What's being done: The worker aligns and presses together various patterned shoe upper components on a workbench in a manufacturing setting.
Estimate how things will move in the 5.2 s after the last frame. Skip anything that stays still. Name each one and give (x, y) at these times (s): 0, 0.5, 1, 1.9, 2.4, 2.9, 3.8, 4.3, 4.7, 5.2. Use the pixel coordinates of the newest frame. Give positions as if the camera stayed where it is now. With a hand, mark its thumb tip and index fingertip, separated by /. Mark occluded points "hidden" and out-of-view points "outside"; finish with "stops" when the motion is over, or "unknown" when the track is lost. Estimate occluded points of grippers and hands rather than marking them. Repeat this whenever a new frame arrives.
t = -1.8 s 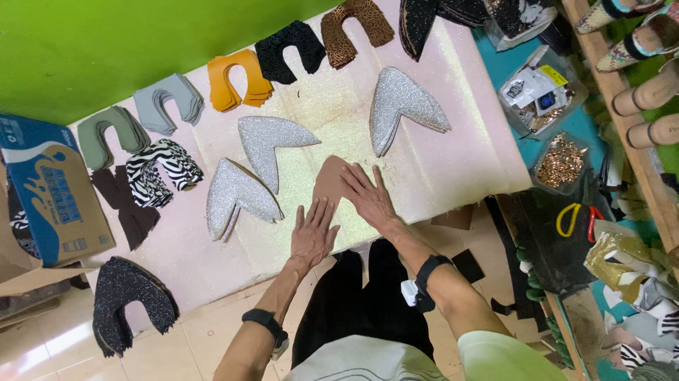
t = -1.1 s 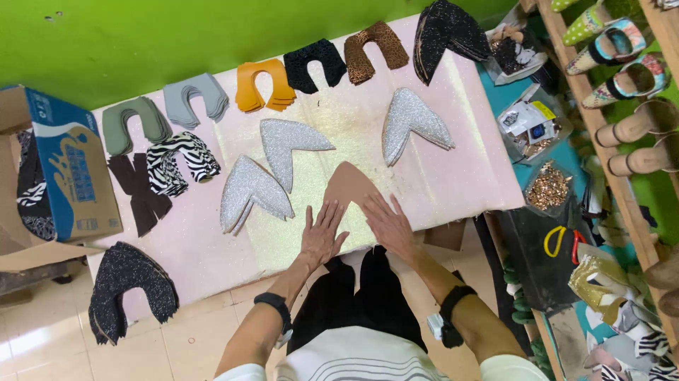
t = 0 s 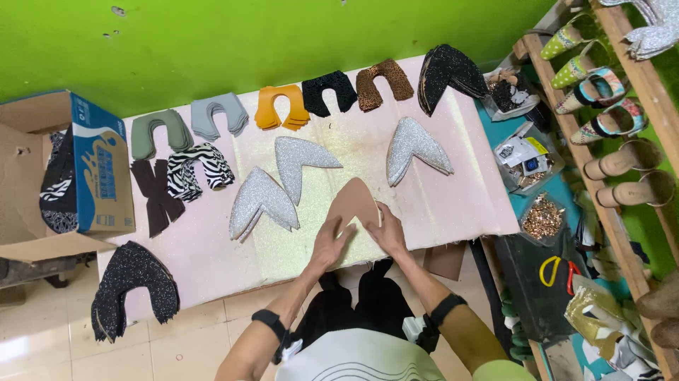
silver glitter shoe upper with tan lining: (354, 199) (382, 178) (407, 133) stops
silver glitter shoe upper with tan lining: (295, 155) (295, 155) (290, 144) (319, 150) (332, 194) (326, 193) (319, 207) (346, 220) (335, 227) (332, 232)
left hand: (354, 228)/(340, 215) (372, 187)/(376, 186) (307, 167)/(298, 158) (311, 168)/(305, 162) (321, 204)/(326, 201) (319, 195)/(333, 199) (315, 211)/(320, 206) (322, 219)/(323, 218) (336, 230)/(337, 231) (331, 195)/(337, 194)
right hand: (365, 224)/(378, 202) (406, 180)/(422, 165) (428, 136)/(428, 132) (371, 152)/(371, 143) (353, 158)/(353, 141) (323, 210)/(326, 201) (324, 215)/(321, 210) (377, 192)/(374, 188) (352, 211)/(353, 204) (337, 217)/(336, 216)

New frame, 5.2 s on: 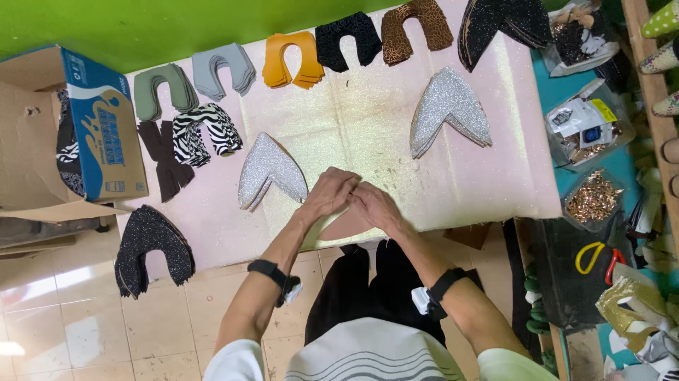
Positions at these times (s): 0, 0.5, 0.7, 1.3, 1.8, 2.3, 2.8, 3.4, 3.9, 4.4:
silver glitter shoe upper with tan lining: (348, 217) (375, 195) (375, 196) (377, 188) (373, 188) (376, 187) (378, 188) (373, 186) (376, 185) (377, 192)
left hand: (348, 178)/(355, 175) (367, 182)/(351, 197) (361, 193)/(352, 194) (337, 208)/(347, 203) (344, 212)/(354, 188) (365, 191)/(361, 184) (363, 189)/(362, 183) (359, 184)/(357, 184) (360, 184)/(358, 180) (357, 192)/(353, 191)
right hand: (355, 199)/(354, 196) (367, 213)/(355, 212) (374, 226)/(361, 219) (359, 215)/(349, 208) (374, 215)/(376, 209) (379, 209)/(379, 201) (373, 201)/(375, 197) (365, 198)/(376, 198) stops

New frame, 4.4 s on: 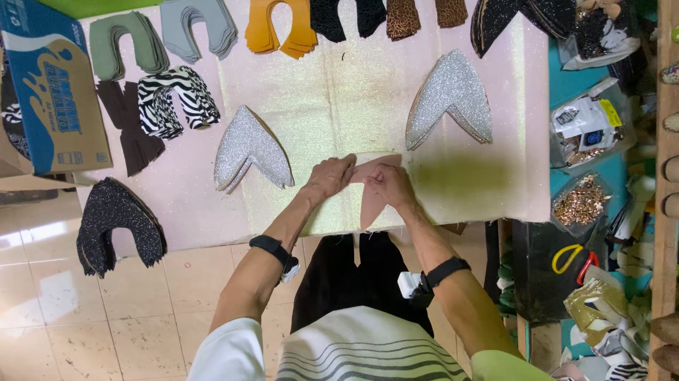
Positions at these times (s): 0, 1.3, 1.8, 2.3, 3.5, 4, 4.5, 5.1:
left hand: (356, 171)/(350, 168) (341, 173)/(339, 165) (343, 169)/(342, 161) (345, 169)/(344, 164) (339, 173)/(337, 171) (342, 168)/(337, 169) (333, 177)/(330, 170) (334, 172)/(331, 171)
right hand: (364, 180)/(373, 181) (354, 179)/(366, 180) (351, 180)/(362, 180) (350, 182)/(360, 180) (344, 179)/(353, 177) (343, 176)/(349, 175) (340, 176)/(344, 173) (334, 178)/(338, 176)

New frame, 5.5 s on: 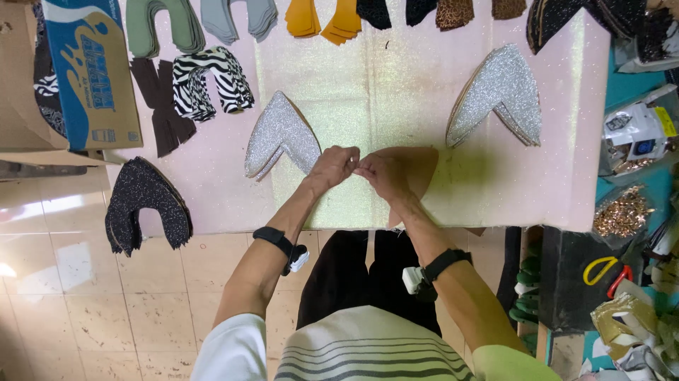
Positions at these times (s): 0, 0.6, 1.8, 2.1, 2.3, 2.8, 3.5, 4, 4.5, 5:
silver glitter shoe upper with tan lining: (411, 168) (406, 168) (403, 168) (406, 172) (407, 163) (406, 166) (410, 151) (401, 154) (401, 153) (406, 159)
left hand: (354, 164)/(354, 162) (349, 178)/(351, 174) (404, 207)/(368, 173) (403, 201)/(364, 170) (404, 204)/(363, 168) (404, 199)/(375, 164) (384, 187)/(387, 161) (367, 164)/(384, 152) (360, 183)/(384, 148) (363, 187)/(385, 150)
right hand: (354, 172)/(361, 171) (353, 168)/(360, 169) (393, 216)/(378, 177) (411, 193)/(412, 151) (389, 206)/(391, 163) (404, 192)/(410, 148) (416, 215)/(423, 168) (382, 209)/(390, 172) (358, 236)/(359, 203) (402, 212)/(421, 184)

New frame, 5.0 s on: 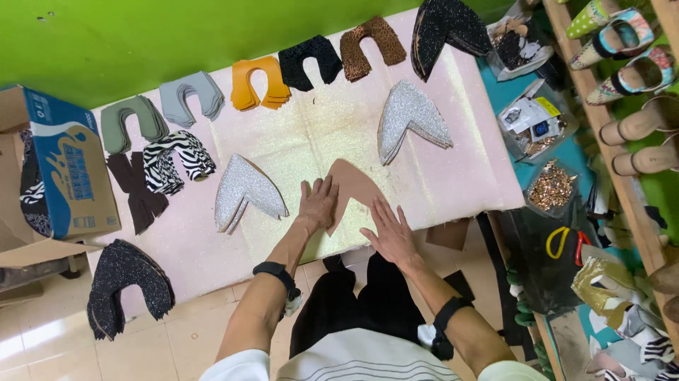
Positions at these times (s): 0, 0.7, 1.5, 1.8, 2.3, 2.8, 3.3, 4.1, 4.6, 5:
silver glitter shoe upper with tan lining: (349, 182) (342, 177) (401, 128) (435, 90) (410, 101) (403, 92) stops
silver glitter shoe upper with tan lining: (243, 181) (243, 181) (243, 181) (243, 181) (243, 186) (236, 180) (238, 160) (278, 144) (311, 146) (310, 155)
stack of silver glitter shoe uppers: (241, 192) (241, 192) (241, 192) (241, 192) (241, 192) (239, 190) (216, 173) (226, 171) stops
left hand: (325, 220)/(335, 183) (353, 201)/(338, 183) (372, 178)/(371, 174) (337, 196)/(335, 190) (242, 212)/(229, 206) (210, 197)/(211, 196) (207, 178)/(213, 177) (220, 170)/(241, 167) (301, 177)/(301, 164) (310, 177)/(308, 176)
right hand: (361, 230)/(372, 203) (373, 205)/(379, 201) (434, 139)/(435, 130) (470, 100)/(465, 94) (401, 127)/(402, 117) (312, 168)/(315, 161) (261, 174)/(268, 162) (300, 143)/(302, 140) (309, 156)/(310, 155) (313, 167)/(308, 167)

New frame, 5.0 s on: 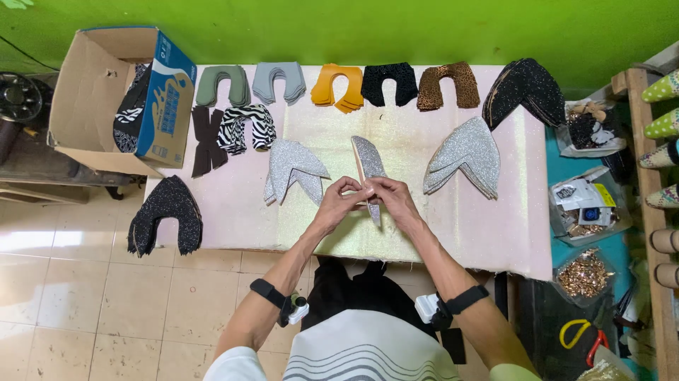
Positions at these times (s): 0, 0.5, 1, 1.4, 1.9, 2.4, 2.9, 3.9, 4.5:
silver glitter shoe upper with tan lining: (370, 173) (365, 187) (367, 193) (362, 208) (377, 208) (381, 193) (381, 193) (389, 181) (391, 182)
left hand: (366, 190)/(363, 190) (359, 203)/(363, 202) (348, 208)/(348, 210) (370, 241)/(385, 202) (382, 239)/(391, 207) (376, 221)/(377, 217) (376, 218)/(378, 211) (384, 220)/(393, 218) (392, 218)/(394, 212)
right hand: (370, 184)/(365, 182) (366, 196)/(362, 200) (394, 183)/(394, 181) (375, 203)/(372, 201) (380, 220)/(375, 210) (390, 215)/(393, 209) (362, 240)/(367, 234) (403, 224)/(404, 223) (404, 223)/(411, 221)

